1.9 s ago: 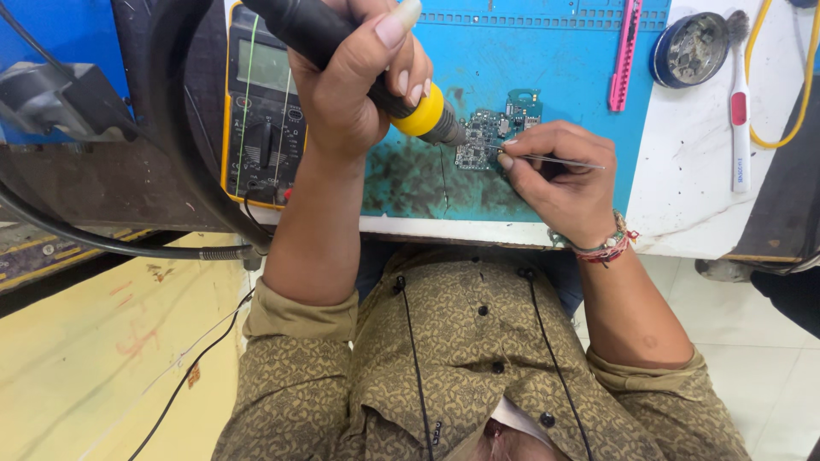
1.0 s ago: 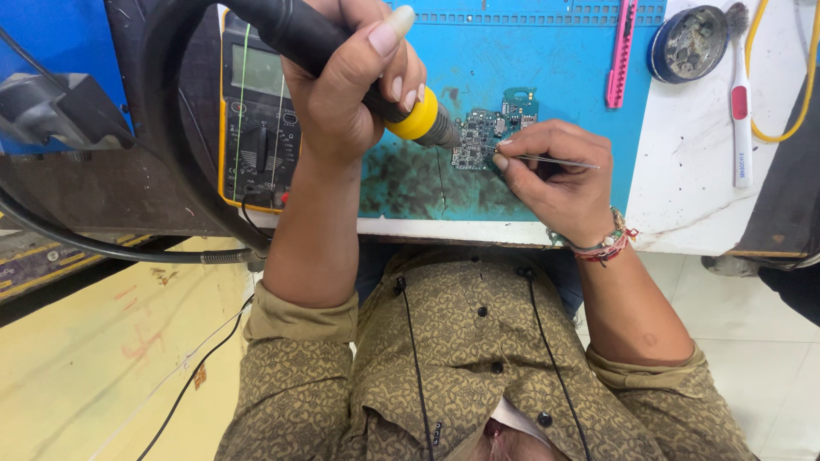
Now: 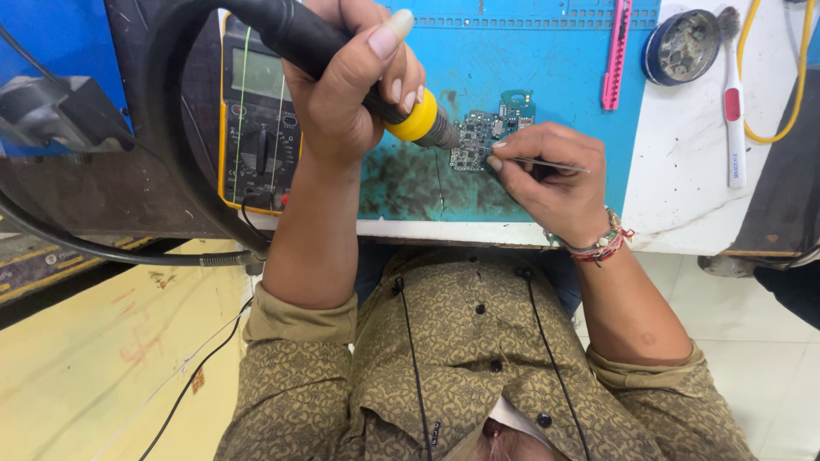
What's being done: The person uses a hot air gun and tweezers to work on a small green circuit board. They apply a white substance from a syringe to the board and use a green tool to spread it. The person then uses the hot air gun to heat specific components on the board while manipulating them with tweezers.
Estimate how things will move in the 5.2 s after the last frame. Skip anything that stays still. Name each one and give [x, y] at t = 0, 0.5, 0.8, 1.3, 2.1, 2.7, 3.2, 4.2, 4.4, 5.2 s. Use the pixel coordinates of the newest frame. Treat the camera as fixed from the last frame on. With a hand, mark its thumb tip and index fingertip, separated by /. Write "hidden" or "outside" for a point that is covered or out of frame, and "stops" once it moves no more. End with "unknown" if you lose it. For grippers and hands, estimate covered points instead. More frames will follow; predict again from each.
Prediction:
left hand: [383, 31]/[381, 59] [370, 33]/[359, 67] [364, 21]/[355, 57] [364, 23]/[356, 47] [379, 24]/[363, 56] [376, 26]/[359, 59] [378, 26]/[361, 58] [381, 29]/[363, 61] stops

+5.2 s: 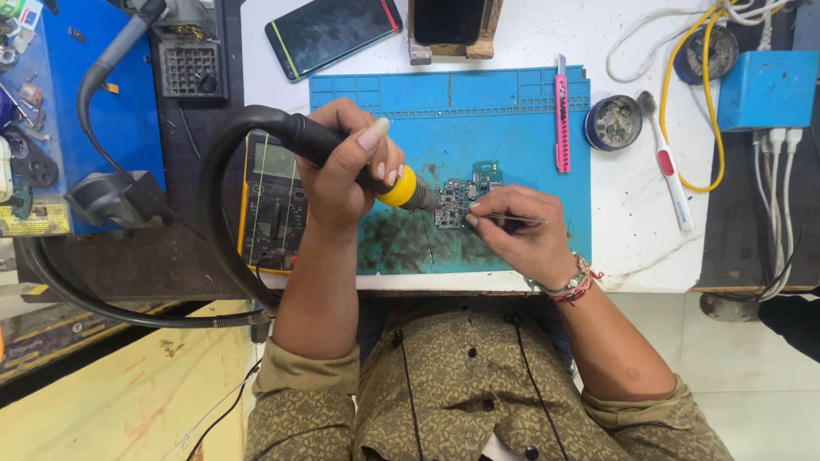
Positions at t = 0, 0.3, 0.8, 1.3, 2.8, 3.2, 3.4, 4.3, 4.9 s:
black and yellow hot air gun: [373, 172] [372, 171] [373, 172] [372, 172] [409, 172] [411, 174] stops
metal tweezers: [506, 216] [506, 218] [507, 218] [506, 218] [548, 216] [545, 217] [545, 217] [546, 225] [544, 223]
left hand: [372, 130]/[361, 154] [370, 131]/[361, 154] [371, 132]/[361, 155] [369, 131]/[360, 154] [406, 133]/[396, 155] [410, 135]/[399, 158] [411, 138]/[399, 159] [414, 142]/[404, 163] [419, 147]/[408, 169]
right hand: [476, 220]/[476, 210] [475, 220]/[476, 210] [476, 221]/[475, 211] [476, 221]/[475, 211] [525, 218]/[525, 210] stops

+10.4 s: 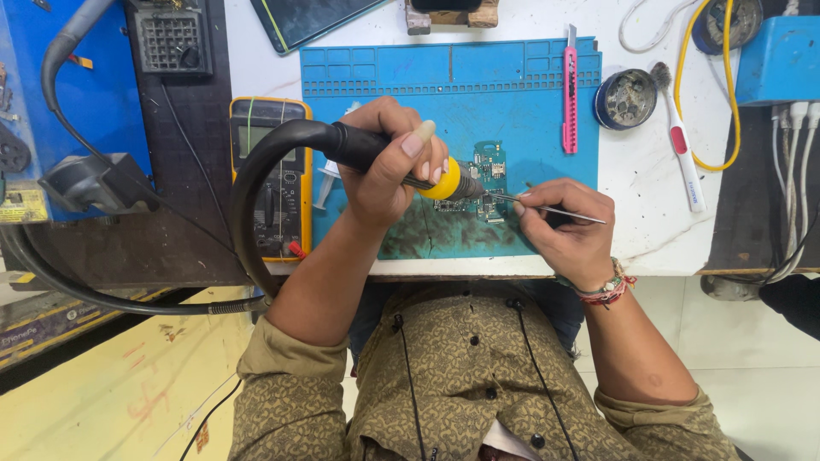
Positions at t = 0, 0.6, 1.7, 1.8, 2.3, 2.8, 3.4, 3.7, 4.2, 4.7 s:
left hand: [415, 134]/[406, 155] [419, 138]/[410, 158] [421, 142]/[411, 160] [420, 143]/[411, 161] [419, 143]/[409, 161] [410, 138]/[402, 158] [403, 135]/[396, 155] [402, 133]/[393, 154] [395, 132]/[388, 153] [392, 132]/[387, 153]

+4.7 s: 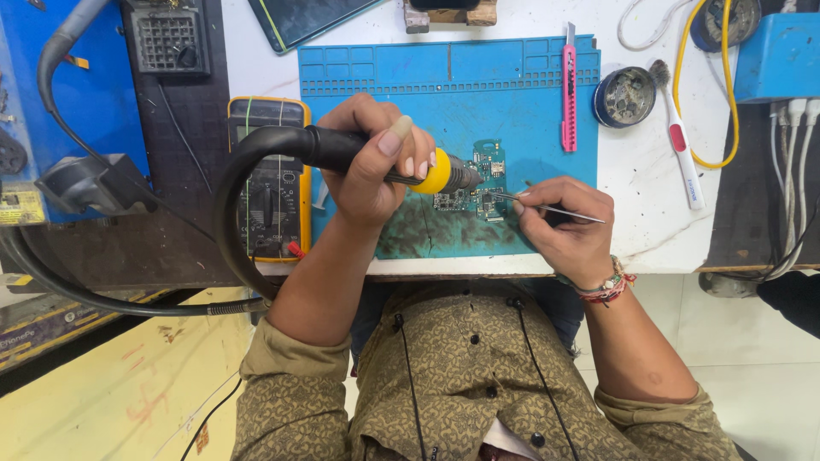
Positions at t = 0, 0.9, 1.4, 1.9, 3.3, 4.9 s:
black and yellow hot air gun: [398, 163] [399, 163] [395, 163] [348, 131] [365, 127] [370, 131]
metal tweezers: [547, 207] [547, 207] [556, 208] [559, 201] [681, 138] [671, 134]
left hand: [391, 130]/[385, 151] [391, 131]/[386, 153] [378, 131]/[373, 148] [243, 109]/[293, 121] [258, 114]/[317, 126] [270, 113]/[319, 128]
right hand: [522, 205]/[524, 199] [523, 205]/[526, 199] [530, 202]/[536, 196] [534, 196]/[544, 186] [655, 127]/[671, 122] [642, 124]/[654, 117]

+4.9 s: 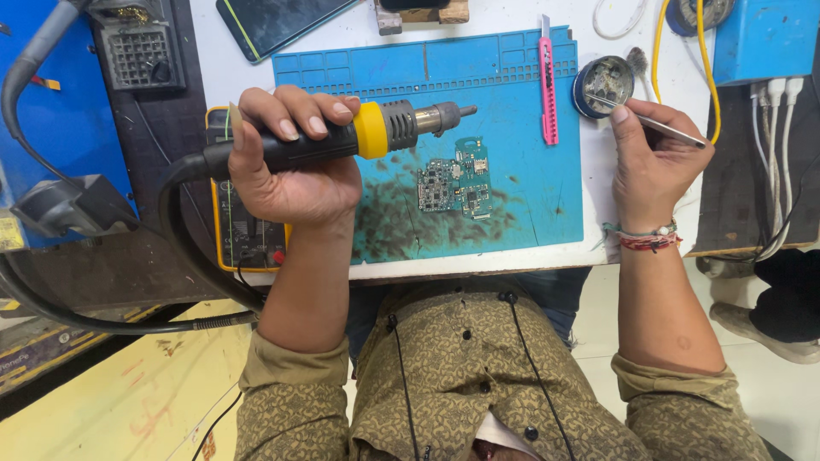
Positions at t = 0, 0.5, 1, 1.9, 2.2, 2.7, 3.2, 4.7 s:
black and yellow hot air gun: [338, 137] [338, 137] [338, 137] [337, 137] [337, 137] [337, 138] [336, 139] [380, 171]
metal tweezers: [648, 120] [647, 121] [646, 122] [648, 119] [651, 117] [646, 118] [650, 124] [533, 197]
left hand: [233, 126]/[287, 137] [236, 126]/[287, 137] [234, 128]/[285, 139] [235, 128]/[285, 139] [235, 128]/[286, 139] [237, 128]/[282, 135] [234, 129]/[280, 136] [366, 147]/[376, 163]
right hand: [618, 112]/[631, 105] [619, 110]/[631, 104] [618, 112]/[631, 106] [620, 109]/[634, 102] [627, 107]/[638, 102] [620, 109]/[632, 102] [627, 117]/[641, 110] [506, 194]/[512, 190]

